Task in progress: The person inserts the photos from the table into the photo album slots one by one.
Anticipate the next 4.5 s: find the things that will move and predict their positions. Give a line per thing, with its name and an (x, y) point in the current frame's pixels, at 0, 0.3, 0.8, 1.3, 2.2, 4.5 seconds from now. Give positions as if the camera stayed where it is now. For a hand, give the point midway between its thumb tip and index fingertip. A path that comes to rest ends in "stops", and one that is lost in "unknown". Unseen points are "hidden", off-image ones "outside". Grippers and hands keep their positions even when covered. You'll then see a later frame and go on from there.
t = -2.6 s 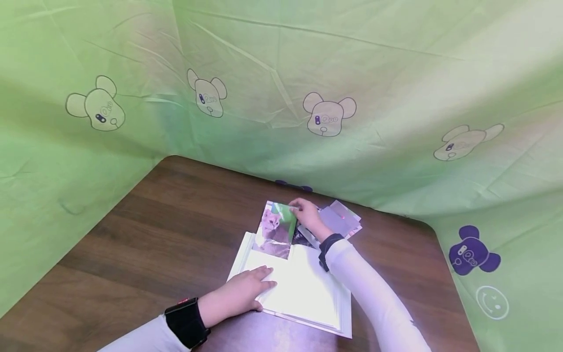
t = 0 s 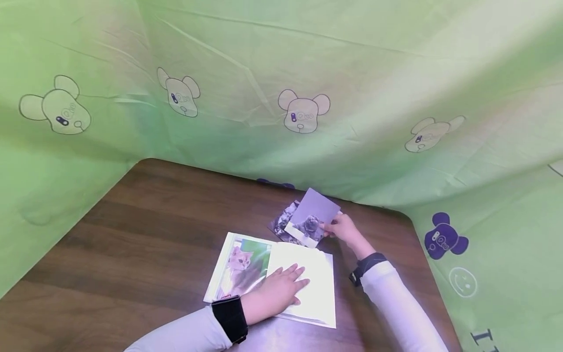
gray cat photo with purple-gray background: (312, 218) (309, 212) (310, 216) (310, 219) (303, 225) hidden
left hand: (305, 299) (305, 300) (306, 300) (305, 300) (305, 299) (220, 287)

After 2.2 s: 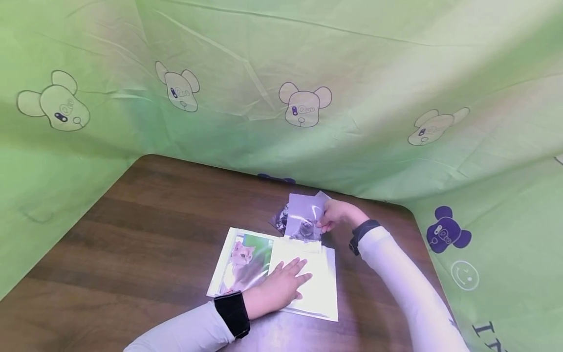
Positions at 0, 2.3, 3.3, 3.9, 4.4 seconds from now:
photo of colorful toy on gray background: hidden (315, 217) (296, 187) (258, 204) (264, 217)
left hand: (307, 293) (222, 282) (256, 280) stops
right hand: (320, 231) (333, 218) (307, 199) (270, 217) (279, 225)

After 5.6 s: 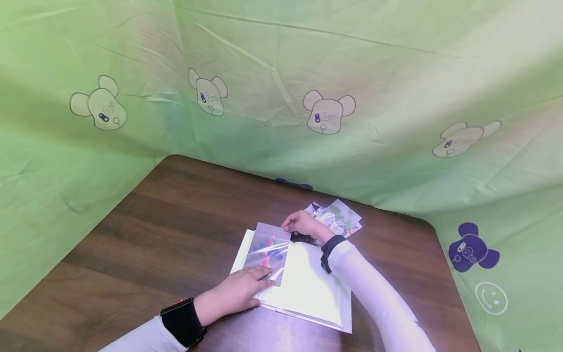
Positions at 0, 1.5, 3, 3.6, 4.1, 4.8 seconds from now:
left hand: (266, 300) (271, 301) (325, 306) stops
right hand: (283, 232) (355, 224) (338, 228) (340, 229) (341, 235) (342, 228)

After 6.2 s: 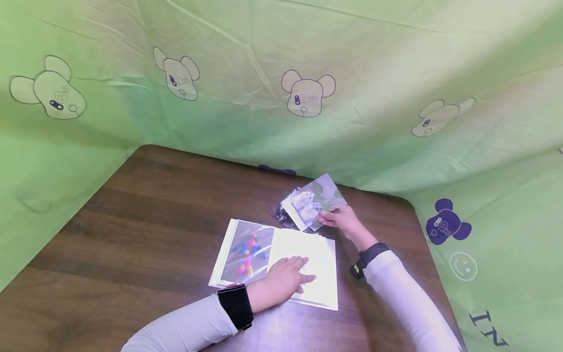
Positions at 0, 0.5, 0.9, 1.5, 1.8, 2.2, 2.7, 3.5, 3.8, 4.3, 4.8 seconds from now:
photo of two white animals with leaves: (313, 202) (307, 215) (309, 210) (304, 216) (304, 216) (304, 221) (302, 240) (302, 251) (301, 253) (297, 262) (300, 259)
left hand: (311, 291) (310, 291) (310, 292) (310, 302) (306, 302) (307, 301) (308, 301) (309, 301) (308, 300) (307, 304) (308, 293)
right hand: (323, 213) (320, 228) (327, 221) (317, 211) (313, 201) (317, 202) (312, 215) (313, 228) (308, 228) (311, 243) (336, 211)

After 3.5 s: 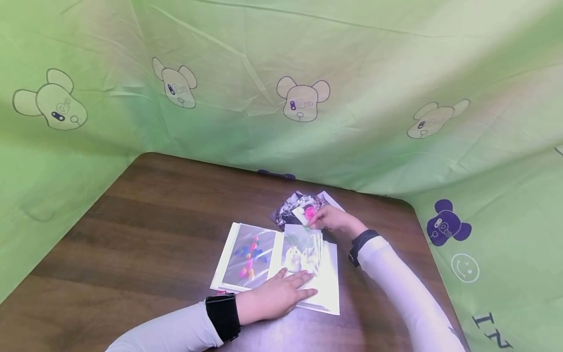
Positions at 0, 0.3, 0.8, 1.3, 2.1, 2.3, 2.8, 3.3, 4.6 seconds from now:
photo of two white animals with leaves: (302, 254) (301, 257) (296, 266) (298, 263) hidden hidden hidden hidden hidden
tabby cat photo with pink flower: (315, 210) (315, 210) (315, 210) (317, 213) (311, 199) (286, 201) (265, 198) (267, 200) (256, 241)
left hand: (308, 305) (307, 304) (306, 308) (307, 297) (257, 275) (263, 276) (261, 277) (261, 277) (259, 295)
right hand: (312, 231) (307, 231) (311, 246) (335, 214) (323, 206) (301, 210) (275, 213) (278, 214) (270, 218)

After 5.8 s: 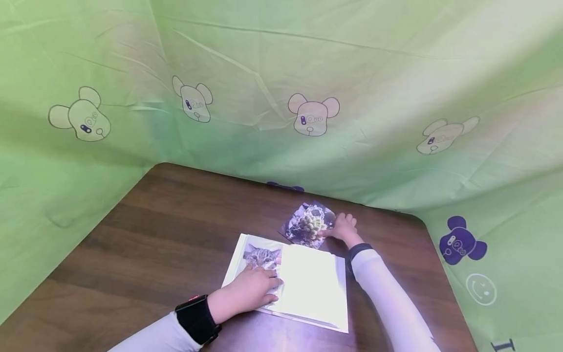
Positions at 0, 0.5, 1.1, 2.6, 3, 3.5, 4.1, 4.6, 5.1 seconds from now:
succulent plant photo: (311, 224) (314, 223) (326, 215) (327, 224) (320, 222) (308, 230) (310, 259) (306, 279) hidden
left hand: (279, 300) (314, 302) (318, 307) (317, 306) (318, 305) (318, 314) (313, 313) (314, 315) (289, 277)
right hand: (332, 229) (328, 228) (337, 229) (339, 236) (337, 234) (326, 225) (320, 242) (323, 262) (316, 220)

